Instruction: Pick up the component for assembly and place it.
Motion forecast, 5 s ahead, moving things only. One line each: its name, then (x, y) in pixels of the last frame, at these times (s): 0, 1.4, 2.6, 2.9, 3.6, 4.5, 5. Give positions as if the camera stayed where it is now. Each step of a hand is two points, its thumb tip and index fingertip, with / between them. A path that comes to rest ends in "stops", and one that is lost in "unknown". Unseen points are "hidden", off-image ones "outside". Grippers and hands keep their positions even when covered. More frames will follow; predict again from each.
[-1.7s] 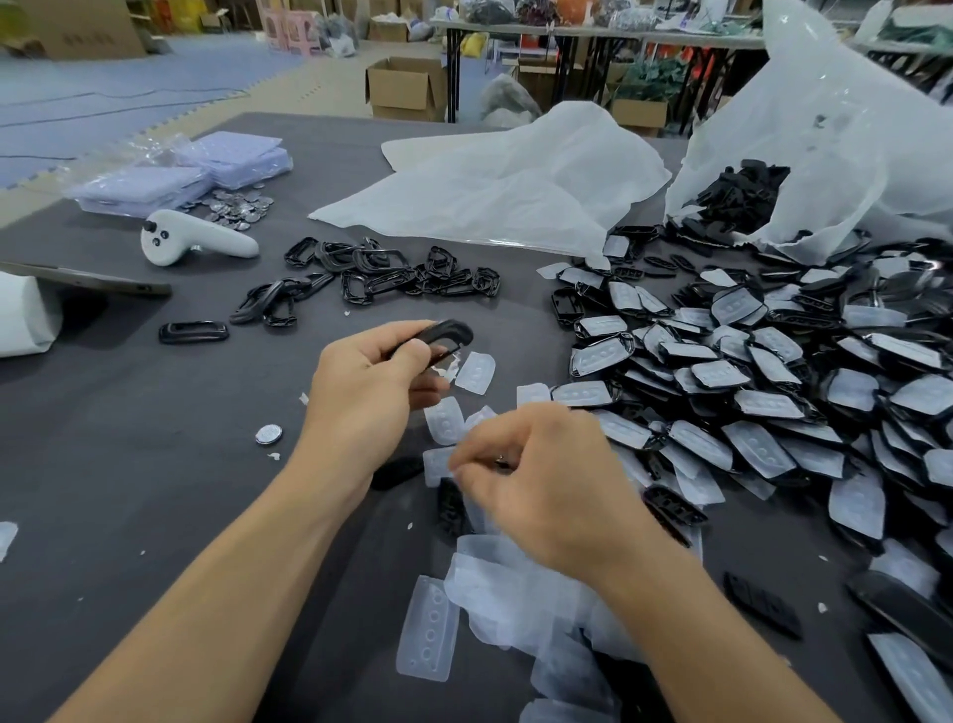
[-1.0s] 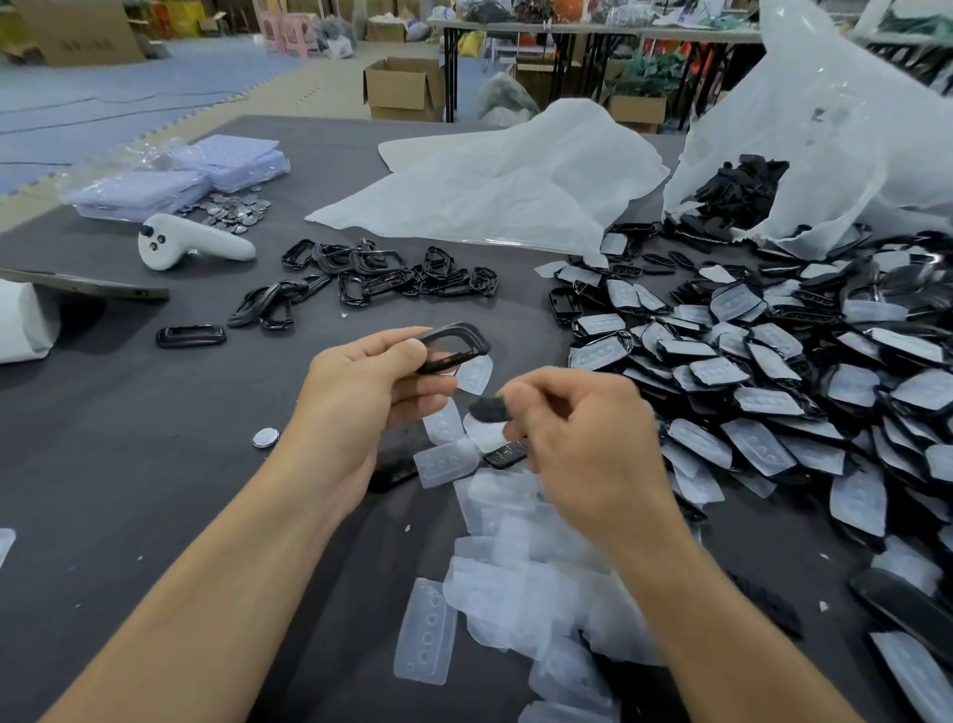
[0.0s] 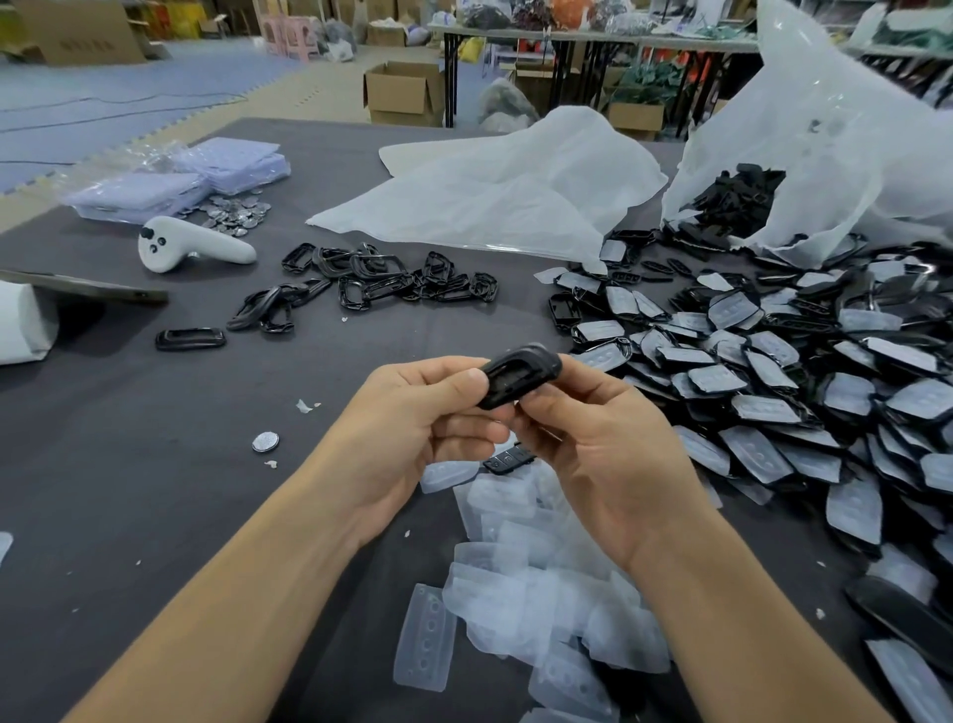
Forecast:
black plastic frame: (517, 377) (496, 441) (520, 393) (517, 402) (513, 385) (413, 373) (404, 369)
black button insert: (520, 380) (499, 444) (518, 398) (515, 405) (513, 387) (414, 374) (407, 371)
transparent silicone sleeve: (450, 473) (450, 473) (450, 473) (450, 473) (450, 473) (450, 473) (462, 454)
left hand: (486, 381)/(510, 379) (471, 420)/(490, 399) (485, 402)/(496, 369) (483, 429)/(497, 406) (488, 387)/(500, 344) (406, 370)/(419, 361) (399, 364)/(413, 357)
right hand: (512, 396)/(504, 368) (500, 396)/(476, 419) (525, 405)/(532, 373) (523, 406)/(526, 373) (537, 401)/(521, 378) (484, 427)/(466, 401) (445, 451)/(438, 463)

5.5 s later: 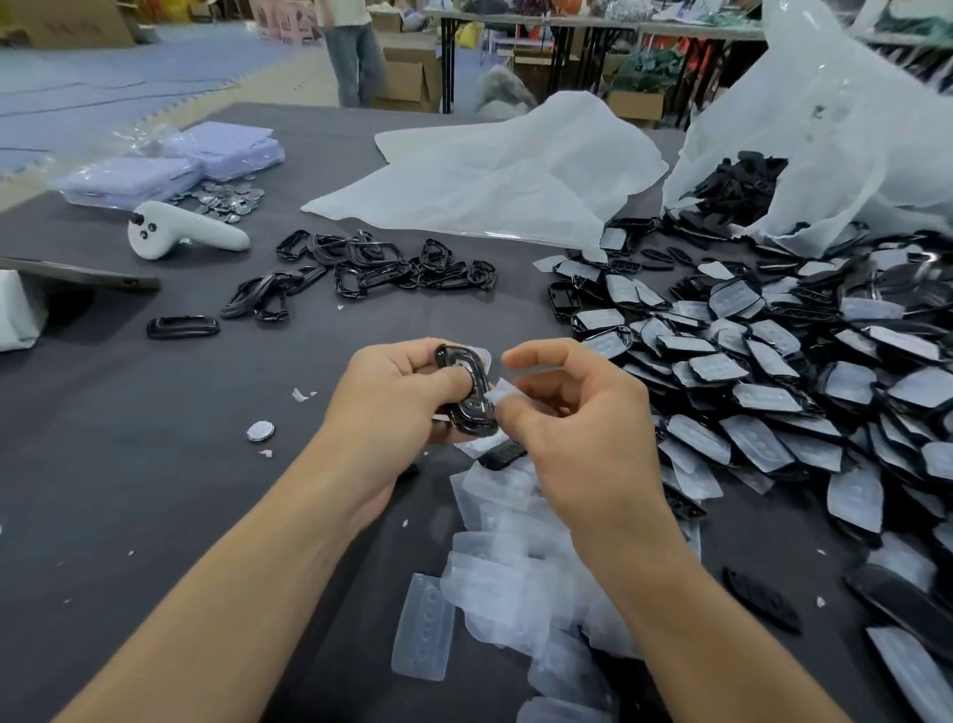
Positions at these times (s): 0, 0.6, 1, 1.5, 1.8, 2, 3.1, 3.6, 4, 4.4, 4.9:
black plastic frame: (466, 389) (472, 400) (485, 405) (480, 408) (479, 410) (486, 409) (513, 432) (495, 398) (498, 405) (506, 396) (505, 405)
black button insert: (468, 392) (474, 403) (485, 408) (481, 411) (480, 413) (487, 412) hidden hidden hidden hidden hidden
transparent silicone sleeve: (505, 397) (519, 396) (537, 387) (529, 383) (511, 382) (528, 364) (513, 434) (493, 393) (496, 402) (504, 393) (501, 401)
left hand: (464, 381)/(488, 370) (468, 392)/(491, 387) (482, 393)/(522, 378) (474, 404)/(510, 376) (471, 413)/(500, 401) (475, 409)/(505, 398) (497, 435)/(545, 403) (479, 410)/(512, 370) (477, 392)/(506, 391) (478, 388)/(494, 367) (494, 419)/(507, 401)
right hand: (496, 401)/(499, 363) (514, 379)/(507, 386) (539, 356)/(523, 373) (534, 439)/(496, 371) (516, 409)/(526, 389) (541, 373)/(551, 358) (506, 398)/(523, 401) (505, 399)/(530, 382) (509, 405)/(513, 400) (504, 409)/(511, 387) (509, 420)/(511, 403)

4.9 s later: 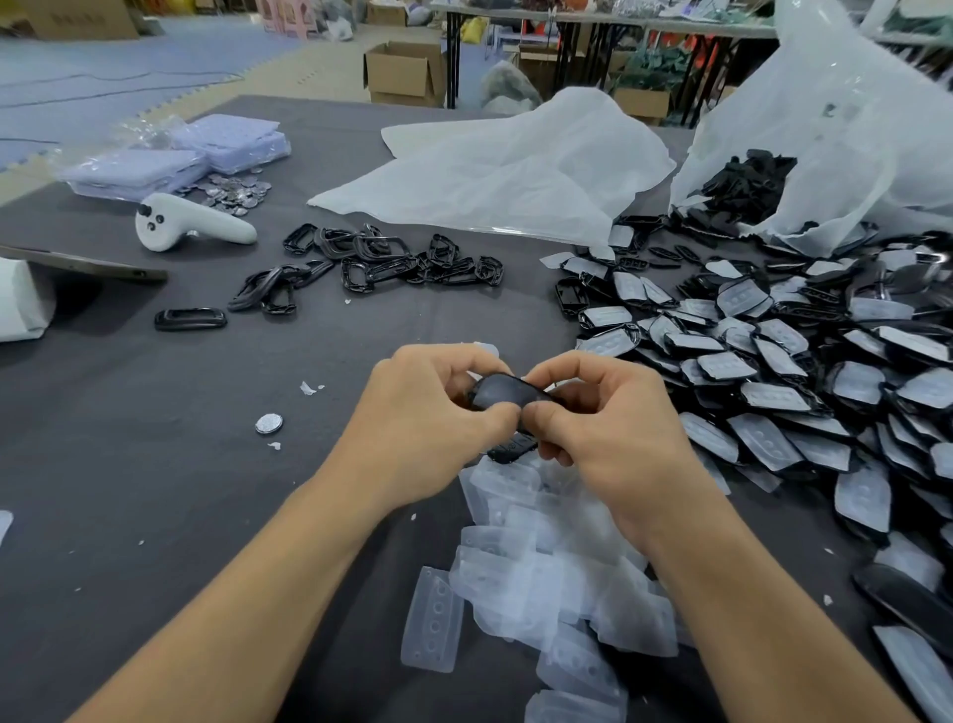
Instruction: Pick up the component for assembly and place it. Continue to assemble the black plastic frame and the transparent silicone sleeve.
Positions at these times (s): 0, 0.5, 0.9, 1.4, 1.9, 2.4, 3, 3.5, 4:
black plastic frame: (514, 401) (524, 403) (531, 389) (523, 392) (617, 340) hidden hidden hidden hidden
transparent silicone sleeve: (511, 397) (521, 409) (531, 389) (520, 389) (613, 337) hidden hidden hidden hidden
black plastic frame: (372, 271) (372, 271) (372, 271) (372, 271) (372, 271) (372, 271) (363, 270) (494, 403) (508, 385)
black button insert: (511, 449) (511, 449) (511, 449) (511, 449) (511, 449) (511, 449) (520, 444) (548, 380) (535, 389)
left hand: (503, 414)/(516, 397) (513, 386)/(522, 406) (504, 379)/(513, 395) (521, 400)/(526, 380) (495, 376)/(494, 357) (390, 318)/(383, 279) (348, 256)/(343, 221) (461, 384)/(482, 354) (478, 372)/(491, 347)
right hand: (517, 416)/(521, 399) (526, 387)/(513, 386) (548, 372)/(532, 371) (535, 408)/(522, 379) (605, 359)/(618, 314) (523, 400)/(521, 359) (544, 439)/(508, 434) (542, 400)/(547, 385) (541, 387)/(521, 372)

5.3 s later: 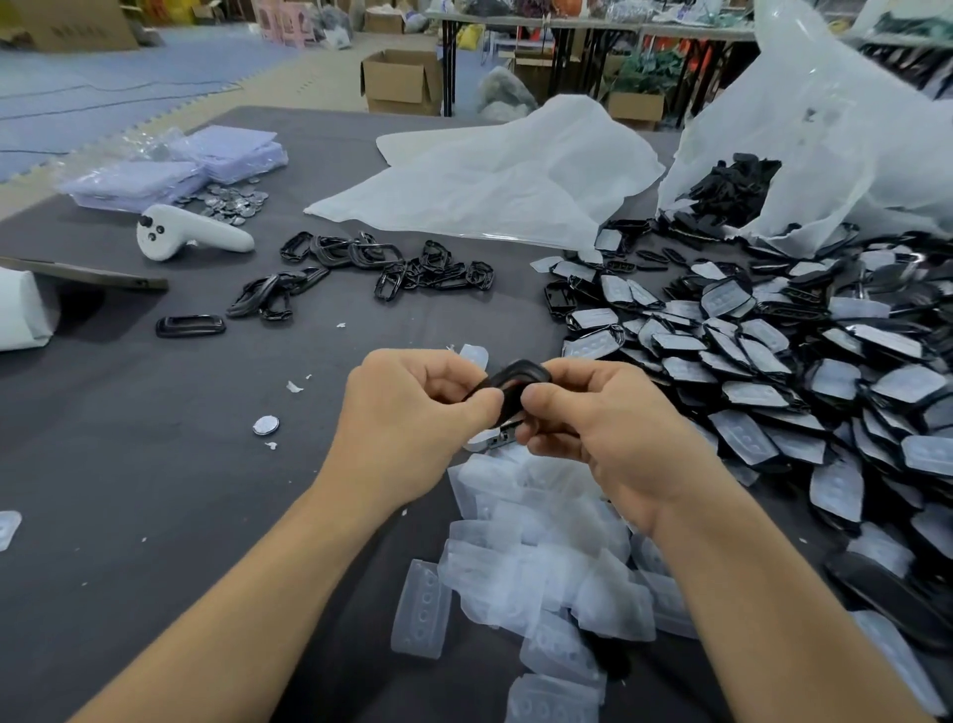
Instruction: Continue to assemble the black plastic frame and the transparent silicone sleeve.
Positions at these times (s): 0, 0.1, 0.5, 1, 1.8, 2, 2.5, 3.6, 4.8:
black plastic frame: (509, 391) (511, 392) (516, 395) (511, 380) (468, 381) (414, 364) (406, 363) (502, 392) (499, 393)
black button insert: (512, 395) (514, 397) (516, 397) (512, 383) (470, 384) (418, 366) (411, 366) hidden hidden
transparent silicone sleeve: (480, 419) (480, 419) (480, 419) (480, 419) (480, 419) (480, 419) (477, 412) (497, 377) (497, 390)
left hand: (495, 395)/(496, 394) (497, 398)/(503, 396) (497, 398)/(508, 420) (515, 411)/(507, 410) (475, 370)/(500, 378) (414, 358)/(432, 351) (406, 360)/(423, 349) (502, 413)/(521, 363) (474, 385)/(501, 378)
right hand: (520, 399)/(508, 395) (522, 403)/(510, 392) (523, 399)/(514, 383) (516, 386)/(527, 391) (499, 410)/(475, 383) (503, 398)/(491, 374) (490, 389)/(483, 408) (516, 375)/(524, 401) (502, 380)/(516, 391)

